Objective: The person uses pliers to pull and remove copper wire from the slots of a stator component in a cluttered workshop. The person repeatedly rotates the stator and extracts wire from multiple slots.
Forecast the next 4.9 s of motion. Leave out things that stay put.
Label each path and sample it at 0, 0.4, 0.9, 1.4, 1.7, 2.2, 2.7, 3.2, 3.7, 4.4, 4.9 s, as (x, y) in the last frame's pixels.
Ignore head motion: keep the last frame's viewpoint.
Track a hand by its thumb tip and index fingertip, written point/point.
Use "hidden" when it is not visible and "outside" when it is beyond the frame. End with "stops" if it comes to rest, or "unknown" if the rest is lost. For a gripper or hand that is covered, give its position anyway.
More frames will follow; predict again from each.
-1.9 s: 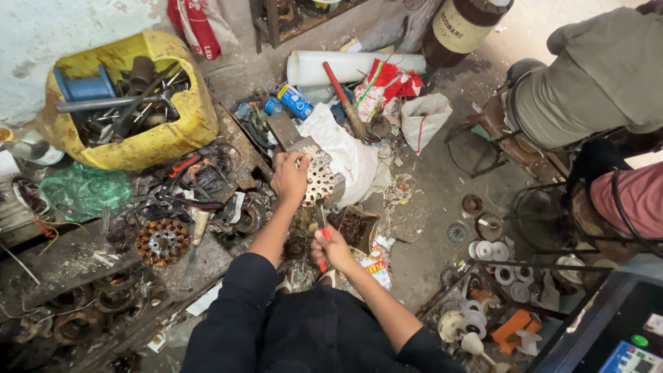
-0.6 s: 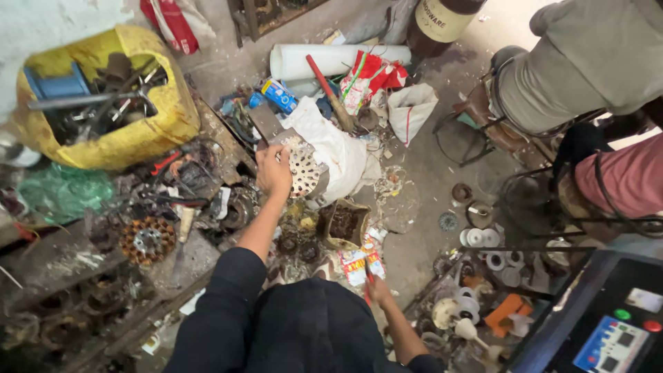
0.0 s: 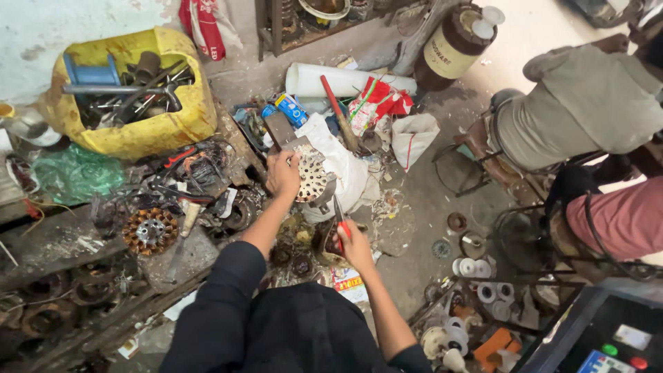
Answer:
red-handled pliers: (342, 224) (334, 236) (336, 231) (332, 230) (334, 228) (325, 238) (327, 228) (322, 224) (366, 325) (333, 236) (335, 230)
left hand: (299, 155)/(293, 154) (305, 160)/(301, 157) (307, 161)/(304, 159) (309, 162)/(306, 161) (310, 163)/(306, 161) (310, 162)/(307, 160) (308, 160)/(304, 159) (304, 159)/(300, 158) (297, 164)/(291, 161) (311, 164)/(306, 160) (311, 163)/(307, 160)
right hand: (340, 228)/(338, 227) (334, 243)/(335, 240) (337, 238)/(340, 229) (339, 239)/(340, 234) (336, 237)/(340, 232) (323, 234)/(316, 236) (322, 233)/(321, 230) (321, 225)/(323, 219) (356, 313)/(354, 315) (332, 244)/(335, 238) (343, 238)/(345, 231)

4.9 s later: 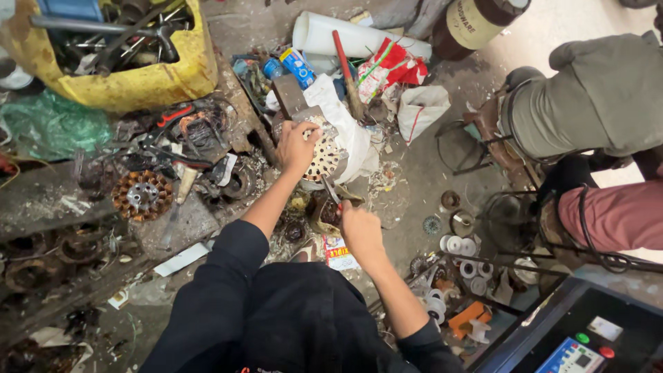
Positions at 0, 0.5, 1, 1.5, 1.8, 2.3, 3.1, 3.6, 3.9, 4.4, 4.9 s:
red-handled pliers: (338, 205) (328, 214) (324, 202) (324, 199) (336, 217) (366, 271) (324, 209) (328, 206) (344, 208) (350, 202) (351, 204)
left hand: (319, 132)/(315, 128) (316, 134)/(313, 131) (313, 132)/(309, 129) (311, 129)/(306, 125) (312, 126)/(305, 121) (300, 125)/(297, 124) (310, 126)/(307, 124) (310, 126)/(308, 124) (309, 124)/(307, 123) (309, 128)/(308, 127) (309, 131)/(307, 130)
right hand: (345, 214)/(348, 207) (326, 213)/(325, 215) (319, 199)/(320, 197) (323, 197)/(325, 189) (336, 221)/(336, 207) (359, 264)/(358, 262) (318, 208)/(322, 204) (326, 211)/(332, 210) (340, 212)/(347, 210) (346, 210)/(355, 207) (349, 213)/(356, 211)

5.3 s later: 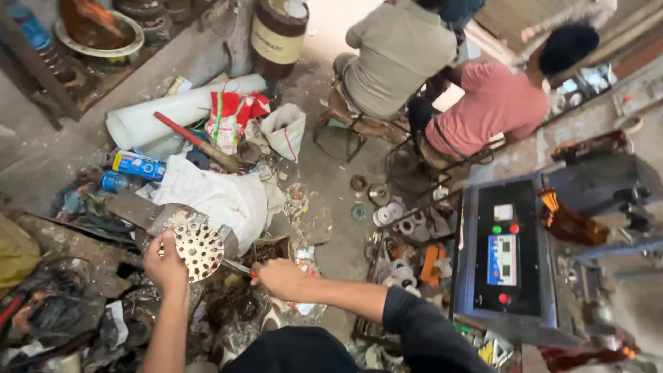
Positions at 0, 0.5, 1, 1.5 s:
left hand: (170, 234)/(169, 234) (171, 234)/(170, 235) (174, 230)/(171, 228) (179, 223)/(174, 222)
right hand: (256, 283)/(261, 275) (255, 279)/(253, 274) (251, 284)/(254, 272) (248, 273)/(251, 284)

